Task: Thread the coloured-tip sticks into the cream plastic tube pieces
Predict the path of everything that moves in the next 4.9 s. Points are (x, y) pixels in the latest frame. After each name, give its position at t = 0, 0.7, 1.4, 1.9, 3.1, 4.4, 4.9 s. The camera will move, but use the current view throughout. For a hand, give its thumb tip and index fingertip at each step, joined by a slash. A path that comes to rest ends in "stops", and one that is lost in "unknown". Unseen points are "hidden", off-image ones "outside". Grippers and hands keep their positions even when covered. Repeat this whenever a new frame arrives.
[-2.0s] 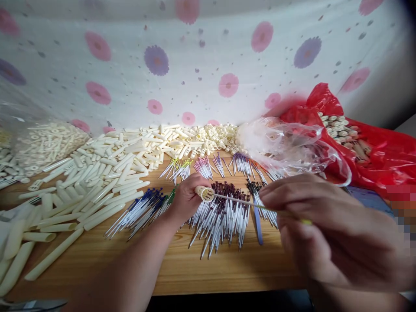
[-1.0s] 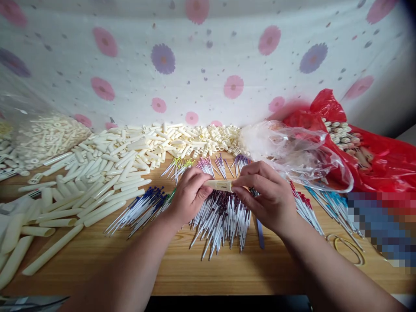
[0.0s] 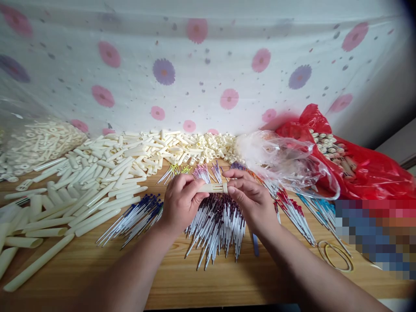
cream slotted plastic tube: (213, 187) (228, 218) (191, 182) (199, 186) (194, 182) (206, 195) (209, 192)
pink-tipped stick: hidden hidden (209, 186) (215, 196) (210, 200) (224, 195) hidden
left hand: (207, 193)/(205, 184) (218, 215)/(207, 221) (208, 186)/(207, 188) (218, 196)/(217, 193) (214, 196)/(215, 199) (215, 199)/(208, 195) (207, 194)/(208, 191)
right hand: (229, 188)/(225, 192) (210, 173)/(208, 173) (210, 188)/(214, 174) (220, 183)/(220, 175) (218, 188)/(220, 190) (235, 203)/(234, 203) (228, 195)/(224, 195)

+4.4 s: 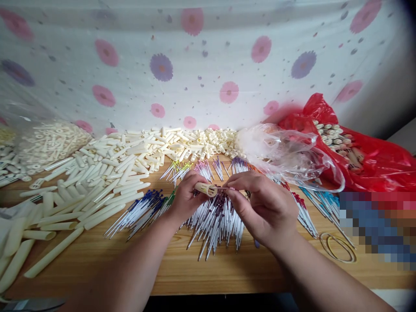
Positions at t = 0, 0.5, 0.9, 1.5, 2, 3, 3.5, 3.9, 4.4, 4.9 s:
cream slotted plastic tube: (205, 189) (207, 186) (210, 186) (205, 180) (186, 168) (189, 175) (190, 173) (199, 186) (204, 195) (206, 186)
light-orange-tipped stick: hidden hidden hidden hidden hidden (208, 191) (206, 191) (245, 177) (218, 196) hidden
left hand: (214, 193)/(208, 189) (205, 188)/(207, 186) (207, 188)/(206, 185) (203, 184)/(201, 181) (197, 176)/(193, 178) (206, 182)/(204, 181) (210, 186)/(208, 185) (208, 184)/(207, 188) (214, 191)/(213, 197) (202, 188)/(209, 182)
right hand: (230, 196)/(228, 195) (225, 189)/(221, 189) (226, 185)/(225, 189) (227, 178)/(221, 179) (230, 175)/(227, 172) (215, 200)/(209, 184) (217, 178)/(213, 176) (265, 195)/(264, 184) (235, 209)/(224, 215) (223, 189)/(218, 188)

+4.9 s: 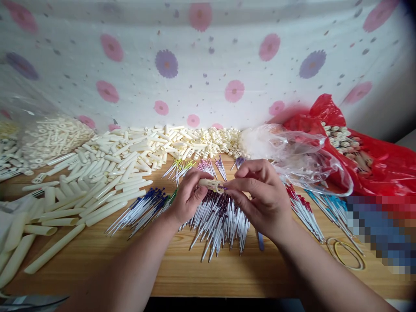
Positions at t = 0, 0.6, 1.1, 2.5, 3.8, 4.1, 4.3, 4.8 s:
cream slotted plastic tube: (211, 185) (211, 182) (202, 168) (201, 172) (204, 174) (203, 173) (201, 171) (197, 174)
left hand: (207, 188)/(214, 181) (209, 186)/(208, 179) (195, 174)/(200, 178) (206, 179)/(202, 183) (207, 179)/(206, 182) (207, 179)/(205, 182) (209, 180)/(207, 183) (216, 185)/(209, 184)
right hand: (230, 189)/(226, 188) (228, 183)/(226, 184) (251, 158)/(243, 156) (259, 178)/(260, 175) (262, 174)/(262, 173) unknown

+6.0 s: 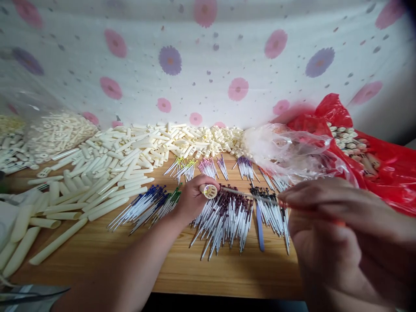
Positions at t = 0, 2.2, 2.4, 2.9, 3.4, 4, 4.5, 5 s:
cream slotted plastic tube: (208, 191) hidden (197, 180) (205, 192) (205, 190) (202, 187) (187, 176) (196, 179)

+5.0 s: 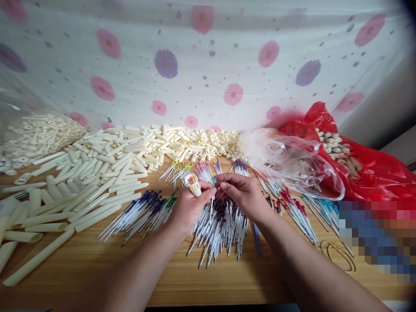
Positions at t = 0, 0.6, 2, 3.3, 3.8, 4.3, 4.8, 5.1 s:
cream slotted plastic tube: (194, 185) (196, 192) (212, 188) (212, 184) (212, 182) (214, 185) (212, 183) (212, 182)
turquoise-tipped stick: (213, 198) (218, 209) (223, 189) hidden hidden hidden hidden hidden
left hand: (215, 190)/(214, 194) (220, 201)/(222, 203) (209, 192)/(213, 183) (209, 186)/(205, 183) (208, 185)/(203, 182) (212, 186)/(209, 185) (208, 184)/(205, 182) (208, 185)/(203, 182)
right hand: (220, 185)/(215, 181) (225, 194)/(225, 194) (231, 192)/(227, 190) (228, 182)/(228, 189) (225, 182)/(226, 185) (231, 185)/(227, 187) (224, 182)/(225, 186) (224, 182)/(226, 185)

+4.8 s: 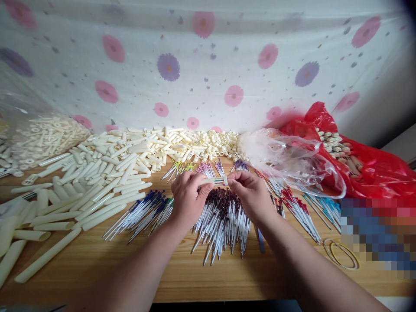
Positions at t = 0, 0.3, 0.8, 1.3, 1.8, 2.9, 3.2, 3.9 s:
cream slotted plastic tube: (215, 181) (215, 181) (213, 179) (216, 181) (216, 185) (184, 179) (196, 182) (206, 191)
red-tipped stick: hidden hidden hidden hidden hidden (210, 196) (218, 203) hidden
left hand: (212, 183)/(208, 181) (211, 183)/(206, 181) (208, 182)/(203, 180) (210, 182)/(207, 181) (223, 193)/(214, 194) (208, 181)/(208, 183) (220, 195)/(221, 202) (218, 186)/(212, 193)
right hand: (227, 180)/(228, 184) (227, 180)/(229, 183) (229, 179)/(228, 183) (229, 179)/(228, 182) (323, 222)/(320, 217) (213, 193)/(215, 183) (226, 184)/(220, 176) unknown

